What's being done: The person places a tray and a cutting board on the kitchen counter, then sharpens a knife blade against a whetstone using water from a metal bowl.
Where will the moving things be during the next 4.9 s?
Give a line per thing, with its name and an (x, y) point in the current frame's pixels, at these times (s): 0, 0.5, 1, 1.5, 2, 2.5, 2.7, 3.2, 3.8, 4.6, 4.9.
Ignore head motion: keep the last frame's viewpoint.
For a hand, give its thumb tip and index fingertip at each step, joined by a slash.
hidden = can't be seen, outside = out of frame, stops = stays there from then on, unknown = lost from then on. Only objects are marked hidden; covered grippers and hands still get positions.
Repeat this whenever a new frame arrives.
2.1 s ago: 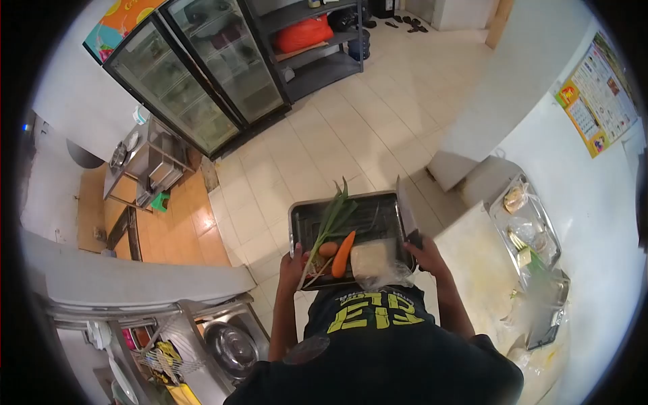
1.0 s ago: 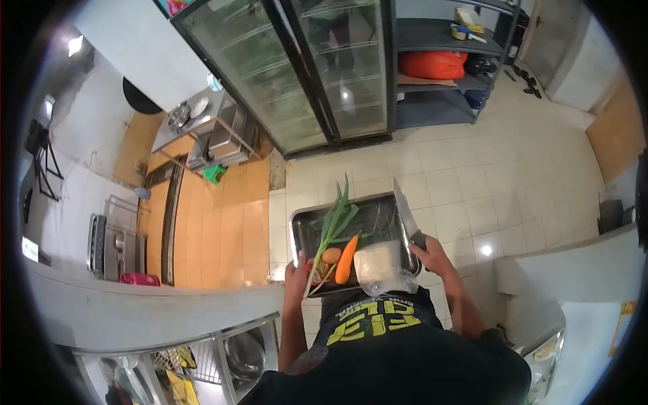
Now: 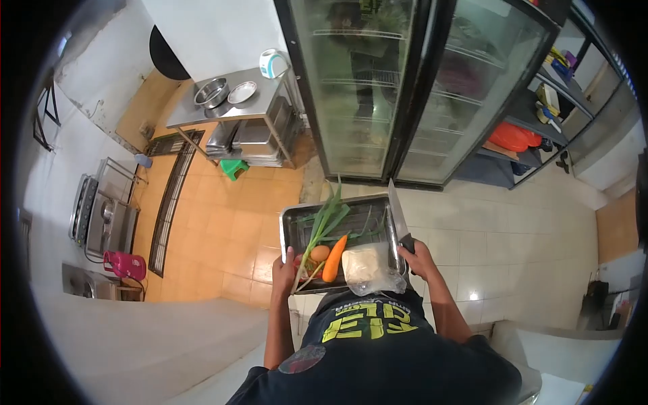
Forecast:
rectangular metal tray: (339, 242) (294, 213) (248, 171) (212, 160) (181, 145) (165, 134) (164, 128) (177, 118) (193, 120) (197, 117) (197, 116)
black-handled kitchen knife: (400, 223) (342, 183) (282, 134) (239, 127) (206, 118) (187, 110) (184, 105) (195, 105) (211, 112) stops
plastic bag of tofu: (364, 267) (321, 229) (272, 176) (227, 162) (191, 148) (173, 136) (171, 130) (180, 123) (194, 127) (199, 124) (198, 123)
green onion stalk: (319, 229) (274, 208) (230, 174) (199, 163) (171, 147) (157, 136) (156, 129) (171, 117) (190, 117) stops
left hand: (290, 249)/(299, 259) (254, 233)/(265, 241) (215, 200)/(230, 206) (187, 181)/(198, 187) (159, 160)/(167, 166) (146, 149)/(153, 154) (146, 143)/(153, 148) (161, 125)/(164, 132) (181, 122)/(180, 131) (184, 118)/(182, 128) (185, 118)/(183, 128)
right hand: (398, 249)/(400, 250) (346, 206)/(351, 208) (289, 149)/(294, 149) (242, 139)/(249, 141) (206, 130)/(210, 131) (185, 119)/(190, 120) (182, 114)/(186, 115) (191, 112)/(195, 112) (204, 120)/(210, 120) (211, 117)/(218, 117) (208, 117)/(214, 116)

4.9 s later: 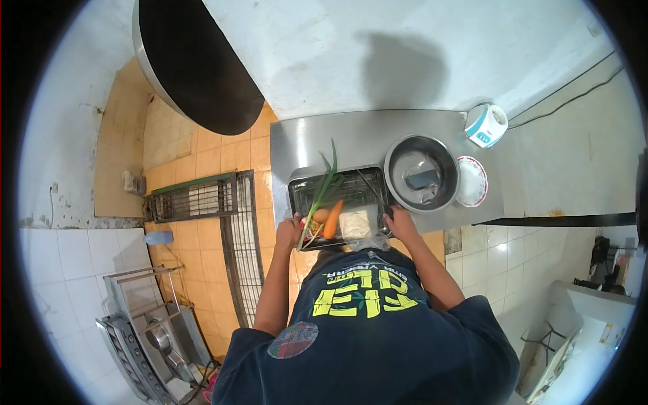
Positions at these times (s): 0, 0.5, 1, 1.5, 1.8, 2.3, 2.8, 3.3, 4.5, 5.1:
rectangular metal tray: (337, 207) (343, 207) (347, 206) (357, 199) (365, 188) (366, 184) (366, 199) (370, 223) (312, 202) (308, 192)
black-handled kitchen knife: (377, 195) (390, 201) (388, 189) (392, 176) (405, 171) (404, 168) (410, 186) (418, 220) (398, 181) (408, 183)
pale plastic cutting board: hidden hidden hidden hidden hidden hidden (373, 159) (373, 159) (373, 177) (373, 183)
round metal bowl: (421, 173) (421, 173) (428, 166) (430, 154) (434, 143) (435, 138) stops
plastic bag of tofu: (356, 225) (359, 226) (362, 225) (372, 216) (381, 202) (383, 198) (384, 215) (387, 242) (334, 211) (329, 206)
green onion stalk: (317, 200) (322, 198) (327, 194) (337, 186) (346, 176) (347, 173) (348, 190) (352, 212) (291, 196) (286, 188)
left hand: (298, 212)/(294, 227) (298, 214)/(293, 228) (298, 213)/(293, 227) (305, 206)/(299, 221) (316, 198)/(310, 213) (322, 195)/(314, 203) (321, 211)/(316, 220) (326, 238)/(320, 248) (270, 227)/(274, 223) (264, 217)/(270, 216)
right hand: (385, 216)/(391, 208) (398, 219)/(403, 209) (397, 208)/(400, 198) (402, 196)/(405, 187) (411, 185)/(415, 177) (408, 188)/(412, 183) (410, 205)/(416, 204) (416, 239)/(421, 239) (395, 201)/(402, 193) (399, 204)/(400, 202)

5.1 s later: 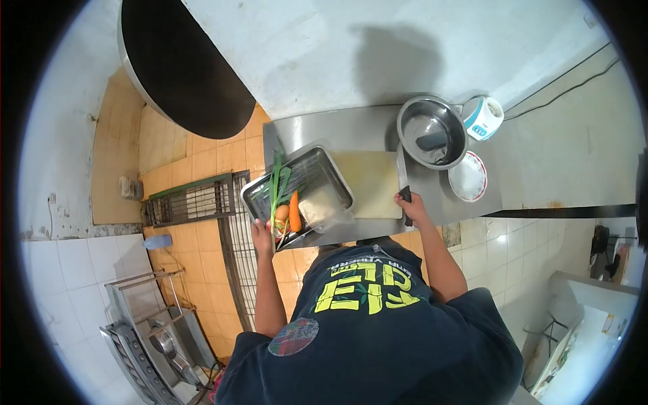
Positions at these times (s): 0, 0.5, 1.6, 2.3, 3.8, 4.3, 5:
rectangular metal tray: (298, 194) (300, 197) (314, 159) (320, 142) stops
black-handled kitchen knife: (403, 180) (410, 192) (434, 208) (394, 200) (418, 189) (445, 194) (438, 201)
pale plastic cutting board: (362, 184) (368, 194) (387, 214) (350, 211) (345, 201) stops
plastic bag of tofu: (320, 208) (323, 210) (332, 170) (337, 158) stops
green onion stalk: (275, 191) (279, 190) (292, 153) (299, 136) stops
left hand: (257, 219)/(263, 218) (258, 216)/(264, 221) (267, 176)/(267, 179) (304, 217)/(289, 209) (330, 240)/(317, 214) stops
right hand: (394, 202)/(395, 199) (405, 216)/(402, 209) (430, 233)/(429, 228) (396, 220)/(395, 216) (417, 206)/(419, 203) (447, 207)/(449, 199) (441, 212)/(446, 197)

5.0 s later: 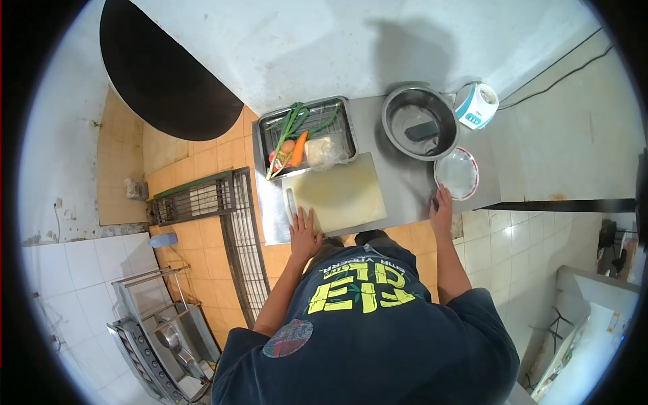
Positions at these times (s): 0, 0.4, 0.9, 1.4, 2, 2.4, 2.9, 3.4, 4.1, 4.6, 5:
black-handled kitchen knife: (429, 192) (405, 207) (378, 212) (374, 215) (389, 206) (391, 206) (393, 203) (395, 198) (388, 198) (389, 203) (391, 204)
white dish with red rim: (456, 173) (436, 186) (412, 187) (405, 185) stops
plastic bag of tofu: (324, 151) (324, 151) (324, 151) (324, 151) (324, 151) (323, 142) (313, 116) (308, 109) (330, 151) stops
left hand: (320, 234)/(311, 209) (320, 234)/(311, 210) (320, 235)/(310, 209) (321, 234)/(311, 209) (330, 177)/(314, 155) (312, 147)/(312, 142) (291, 106)/(299, 99) (290, 102)/(298, 95) (326, 173)/(330, 159) (279, 165)/(277, 155) (273, 153)/(271, 144)
right hand: (433, 204)/(437, 189) (413, 222)/(416, 205) (392, 229)/(393, 211) (389, 230)/(387, 212) (393, 218)/(392, 208) (394, 218)/(395, 210) (396, 214)/(397, 206) (399, 212)/(400, 206) (394, 212)/(395, 206) stops

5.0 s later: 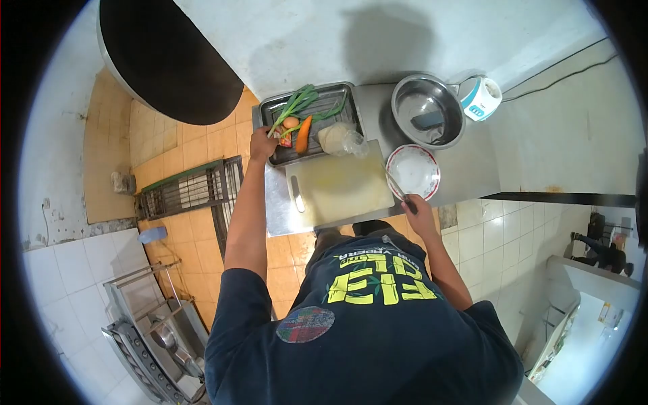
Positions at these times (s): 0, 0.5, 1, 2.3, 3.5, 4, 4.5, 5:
black-handled kitchen knife: (401, 192) (398, 193) (403, 193) (393, 231) (403, 212) (399, 200) (374, 194) (350, 198)
left hand: (276, 139)/(274, 130) (278, 143)/(274, 136) (305, 190)/(299, 175) (375, 223)/(379, 231) (374, 208)/(379, 212) (370, 201)/(376, 205) (346, 203)/(353, 201) (326, 207)/(331, 204)
right hand: (404, 205)/(406, 198) (401, 204)/(404, 198) (406, 206)/(409, 203) (405, 245)/(411, 234) (431, 219)/(437, 209) (427, 201)/(431, 192) (403, 190)/(403, 182) (368, 205)/(368, 189)

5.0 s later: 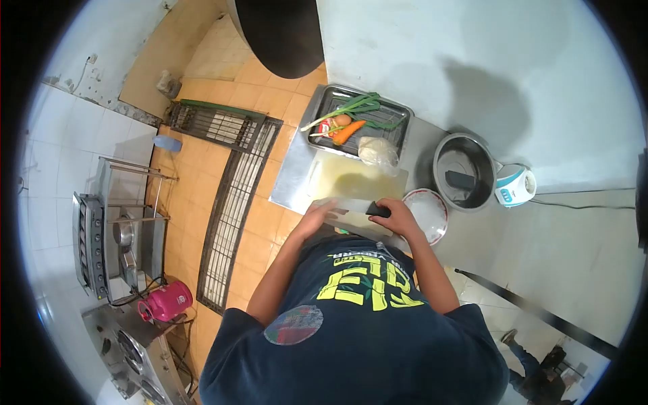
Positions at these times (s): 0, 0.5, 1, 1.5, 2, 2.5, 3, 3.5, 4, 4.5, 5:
black-handled kitchen knife: (359, 207) (367, 189) (368, 189) (370, 186) (372, 184) (369, 157) (407, 165) (422, 164) (421, 161) (418, 151) (453, 177)
metal spoon: hidden hidden hidden hidden (305, 127) (377, 133) (421, 150) (412, 166) (414, 162) (421, 153) (422, 157)
left hand: (334, 202)/(340, 202) (312, 146)/(310, 148) (321, 137)/(316, 135) (314, 133)/(310, 133) (305, 130)/(303, 130) (341, 155)/(340, 165) (382, 200)/(381, 207) (355, 184)/(357, 193) (342, 180)/(346, 186) (326, 169)/(331, 174) (377, 200)/(375, 205)
right hand: (371, 221)/(379, 208) (371, 209)/(383, 201) (376, 207)/(386, 197) (378, 204)/(388, 196) (378, 203)/(388, 195) (374, 179)/(379, 171) (404, 180)/(403, 172) (410, 186)/(412, 183) (410, 175)/(413, 176) (413, 170)/(420, 168) (443, 193)/(449, 198)

